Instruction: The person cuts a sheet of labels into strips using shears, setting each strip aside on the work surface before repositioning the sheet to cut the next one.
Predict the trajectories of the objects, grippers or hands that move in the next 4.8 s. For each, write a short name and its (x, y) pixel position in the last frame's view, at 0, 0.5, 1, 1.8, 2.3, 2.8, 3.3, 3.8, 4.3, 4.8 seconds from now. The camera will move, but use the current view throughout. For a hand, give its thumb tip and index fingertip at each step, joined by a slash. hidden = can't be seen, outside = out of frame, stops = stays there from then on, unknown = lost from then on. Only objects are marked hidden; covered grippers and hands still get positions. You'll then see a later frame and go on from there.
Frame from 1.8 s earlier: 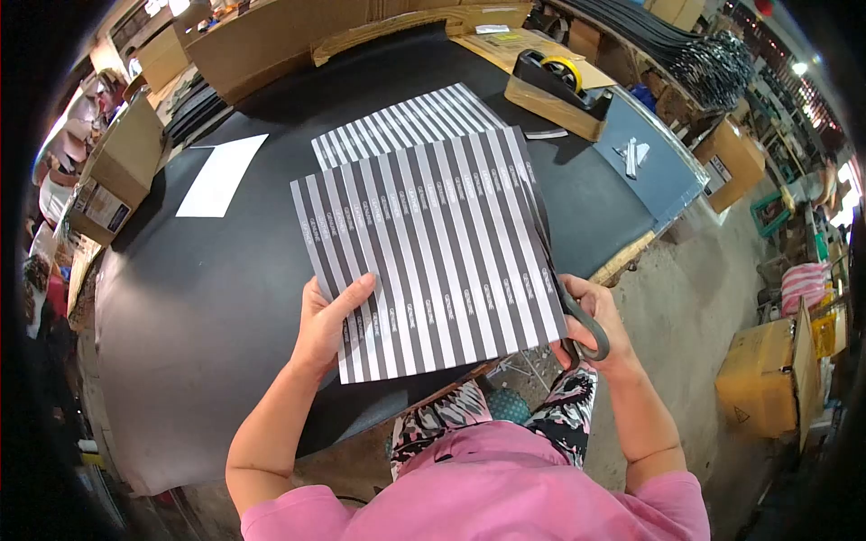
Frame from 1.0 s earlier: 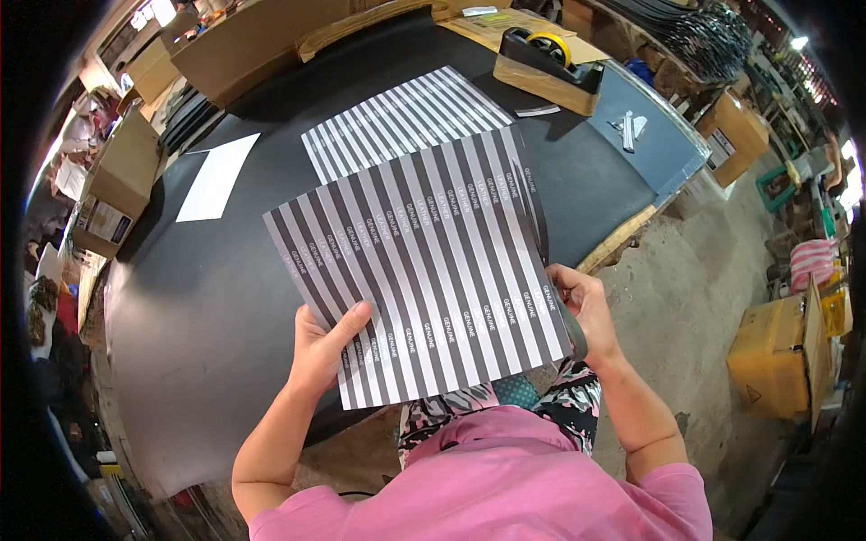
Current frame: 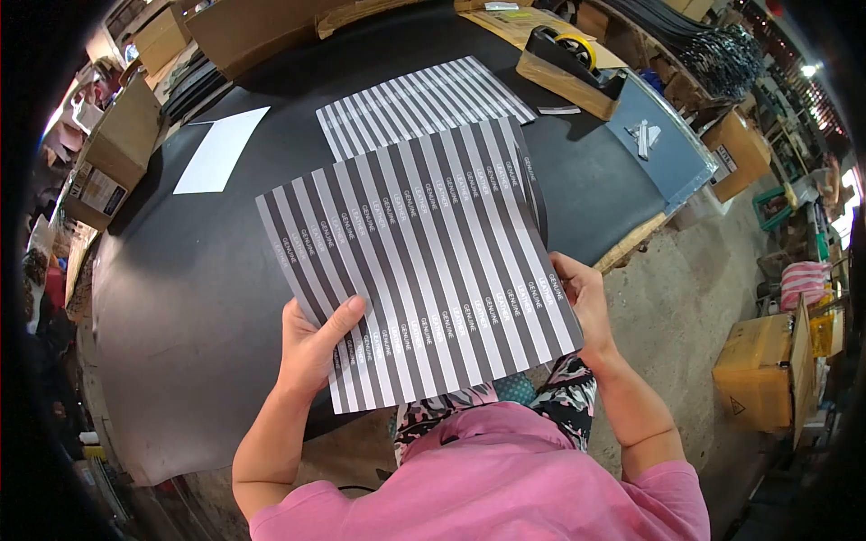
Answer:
large black-handled shears: (529, 206) (525, 205) (517, 200) (529, 243) (537, 270) (540, 271) (513, 183) (503, 179) stops
right hand: (524, 300)/(525, 269) (520, 299)/(522, 268) (518, 294)/(519, 270) (541, 295)/(520, 271) (529, 292)/(525, 282) (536, 296)/(521, 274) (522, 289)/(520, 266) stops

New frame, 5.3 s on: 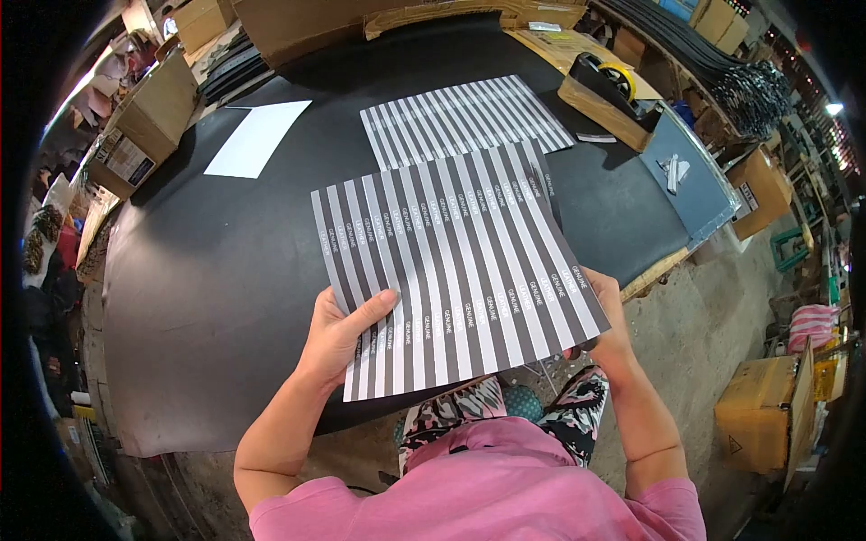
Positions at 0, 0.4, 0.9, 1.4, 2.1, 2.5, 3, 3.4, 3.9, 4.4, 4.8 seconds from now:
black and grey striped label sheet: (453, 266) (448, 264) (446, 264) (444, 263) (445, 264) (447, 267) (445, 267) (439, 262) (414, 226) (478, 215) (491, 217)
large black-handled shears: (540, 192) (532, 184) (529, 182) (528, 182) (528, 181) (532, 182) (520, 180) (512, 176) (628, 252) (596, 349) (591, 345)
right hand: (551, 302)/(548, 285) (537, 269)/(535, 254) (539, 266)/(538, 256) (540, 268)/(536, 257) (541, 269)/(537, 257) (537, 263)/(537, 251) (531, 249)/(530, 248) (528, 250)/(526, 250) (610, 285)/(602, 272) (574, 390)/(584, 365) (575, 383)/(581, 361)

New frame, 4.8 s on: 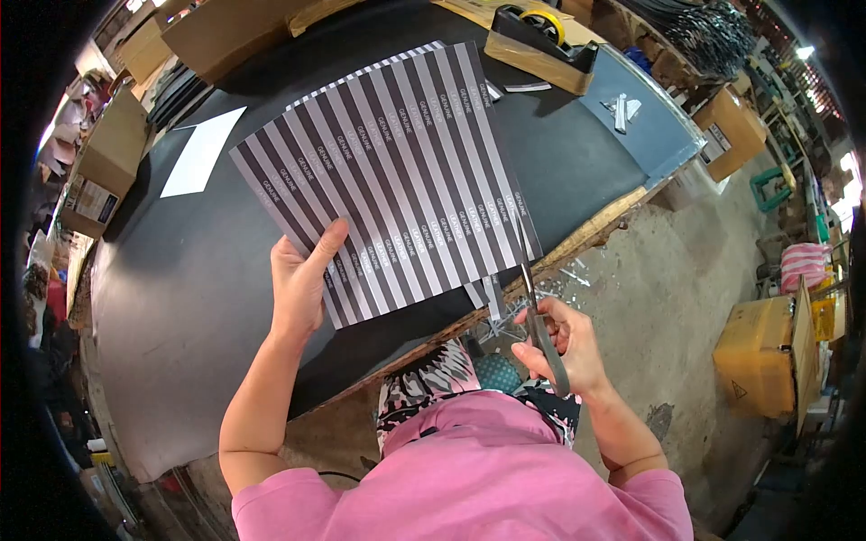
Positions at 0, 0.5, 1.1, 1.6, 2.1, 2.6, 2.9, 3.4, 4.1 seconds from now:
black and grey striped label sheet: (392, 183) (385, 185) (381, 187) stops

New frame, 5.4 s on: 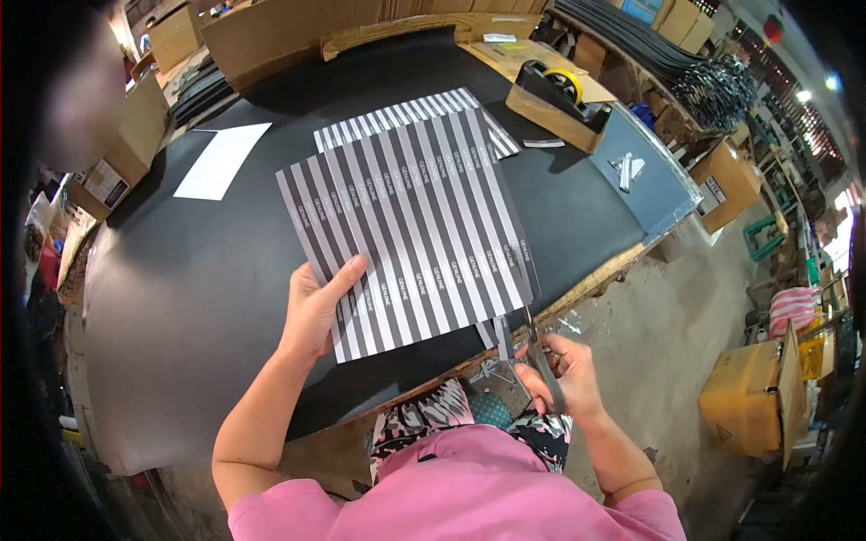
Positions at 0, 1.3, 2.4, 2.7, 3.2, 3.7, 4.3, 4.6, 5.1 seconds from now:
black and grey striped label sheet: (409, 234) (414, 236) (413, 240) (414, 241) (414, 241) (425, 251) stops
large black-handled shears: (533, 339) (535, 312) (534, 310) (533, 309) (534, 309) (543, 299) (544, 288) stops
left hand: (361, 260)/(362, 257) (364, 265)/(367, 263) (365, 265)/(368, 264) (367, 267)/(369, 265) (366, 264)/(370, 264) (375, 274)/(378, 269) stops
right hand: (518, 371)/(523, 360) (519, 344)/(524, 331) (520, 345)/(525, 330) (520, 344)/(524, 331) (521, 341)/(526, 330) (521, 338)/(534, 291) (523, 325)/(541, 270) stops

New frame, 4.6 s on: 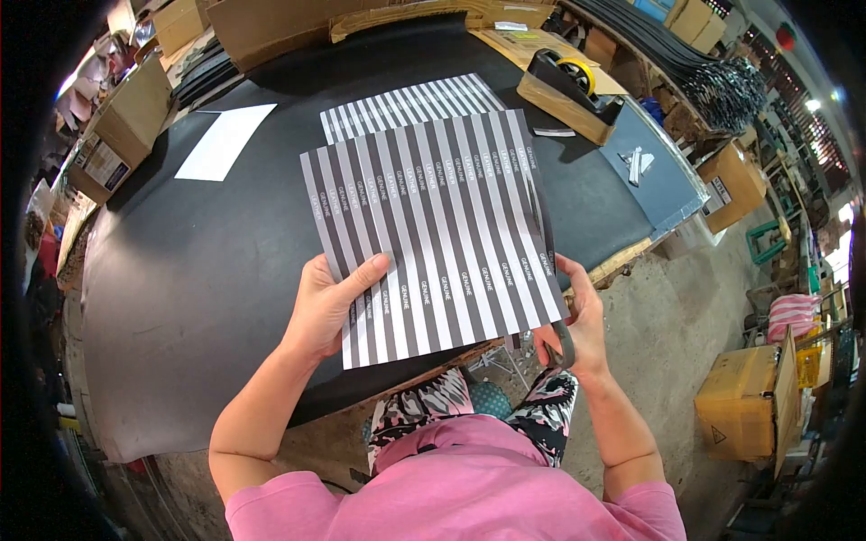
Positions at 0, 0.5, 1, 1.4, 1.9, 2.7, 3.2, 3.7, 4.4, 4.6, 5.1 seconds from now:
black and grey striped label sheet: (434, 237) (435, 237) (435, 235) (434, 236) (430, 234) (407, 213) (398, 212) (367, 186) (418, 225) (421, 227) (437, 244)
large black-handled shears: (553, 277) (553, 276) (552, 274) (551, 274) (545, 272) (544, 287) (540, 281) (542, 291) (567, 281) (567, 287) (559, 279)
left hand: (383, 259)/(385, 254) (383, 259)/(385, 255) (382, 258)/(384, 254) (382, 258)/(386, 252) (377, 253)/(376, 243) (354, 237)/(352, 226) (352, 236)/(349, 229) (321, 218)/(321, 213) (356, 244)/(359, 239) (360, 248)/(362, 241) (379, 263)/(377, 250)
right hand: (531, 311)/(549, 262) (534, 312)/(547, 264) (530, 316)/(545, 261) (530, 315)/(544, 262) (524, 308)/(537, 256) (540, 311)/(524, 297) (535, 314)/(539, 251) (547, 338)/(529, 303) (586, 337)/(536, 267) (583, 342)/(545, 270) (563, 330)/(540, 283)

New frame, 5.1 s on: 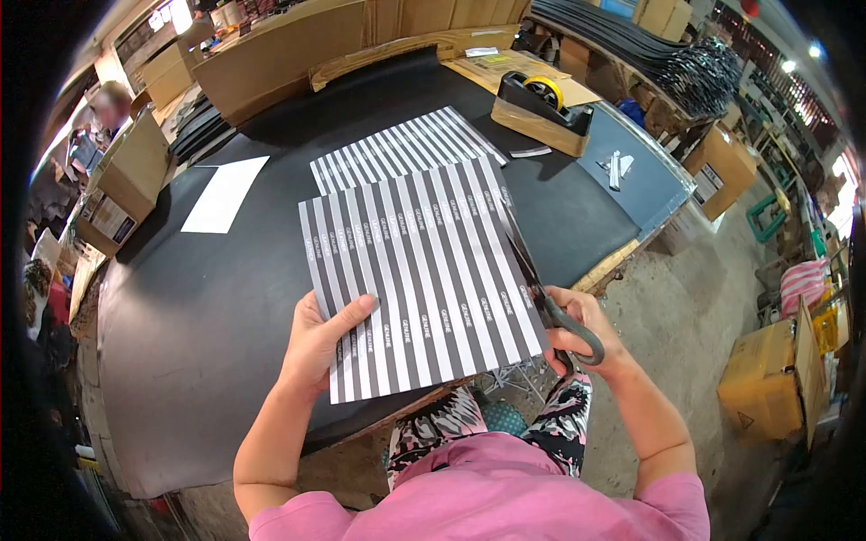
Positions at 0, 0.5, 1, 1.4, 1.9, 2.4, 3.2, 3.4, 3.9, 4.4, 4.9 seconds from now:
black and grey striped label sheet: (419, 276) (437, 293) (436, 290) (436, 289) (435, 287) (435, 288) (435, 290) (435, 290) (434, 289) (431, 294) (424, 287)
large black-handled shears: (539, 293) (546, 291) (523, 231) (520, 227) (515, 220) (510, 214) (507, 211) (507, 211) (505, 209) (500, 207) (483, 207)
left hand: (369, 298)/(368, 286) (393, 321)/(390, 302) (391, 321)/(390, 302) unknown
right hand: (546, 341)/(523, 300) (521, 314)/(521, 294) (518, 309)/(521, 291) (516, 309)/(517, 292) (515, 309)/(517, 288) (518, 310)/(519, 290) (521, 308)/(519, 292) (522, 308)/(521, 293) (520, 308)/(521, 289) (503, 277)/(503, 268) (492, 269)/(491, 268)

